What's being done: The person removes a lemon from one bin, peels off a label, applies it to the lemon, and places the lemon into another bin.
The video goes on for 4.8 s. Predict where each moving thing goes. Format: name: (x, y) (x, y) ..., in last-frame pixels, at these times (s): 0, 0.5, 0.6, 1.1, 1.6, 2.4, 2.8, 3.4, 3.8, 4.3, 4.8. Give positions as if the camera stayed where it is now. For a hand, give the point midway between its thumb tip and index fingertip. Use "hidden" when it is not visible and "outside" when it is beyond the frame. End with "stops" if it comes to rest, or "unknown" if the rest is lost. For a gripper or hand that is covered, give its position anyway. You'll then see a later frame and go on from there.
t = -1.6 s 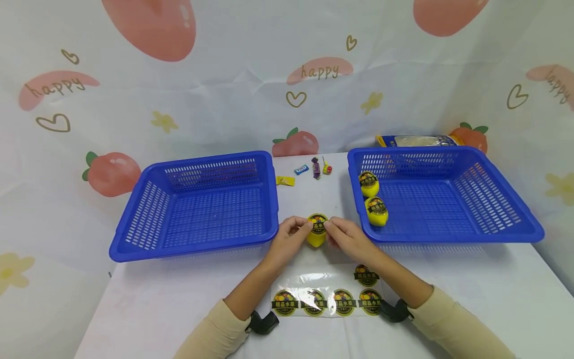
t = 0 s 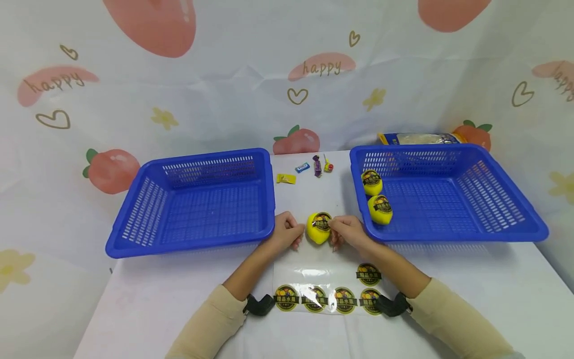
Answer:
round black and gold label: (321, 222) (316, 224) (316, 223) (313, 230) (315, 232) stops
left hand: (298, 226) (309, 220) (308, 220) (308, 223) (307, 225) (305, 232) (301, 229) (306, 247) (274, 218) (273, 212) (272, 212)
right hand: (329, 230) (323, 234) (322, 233) (319, 231) (322, 230) (324, 232) (326, 231) (316, 234) (308, 236) stops

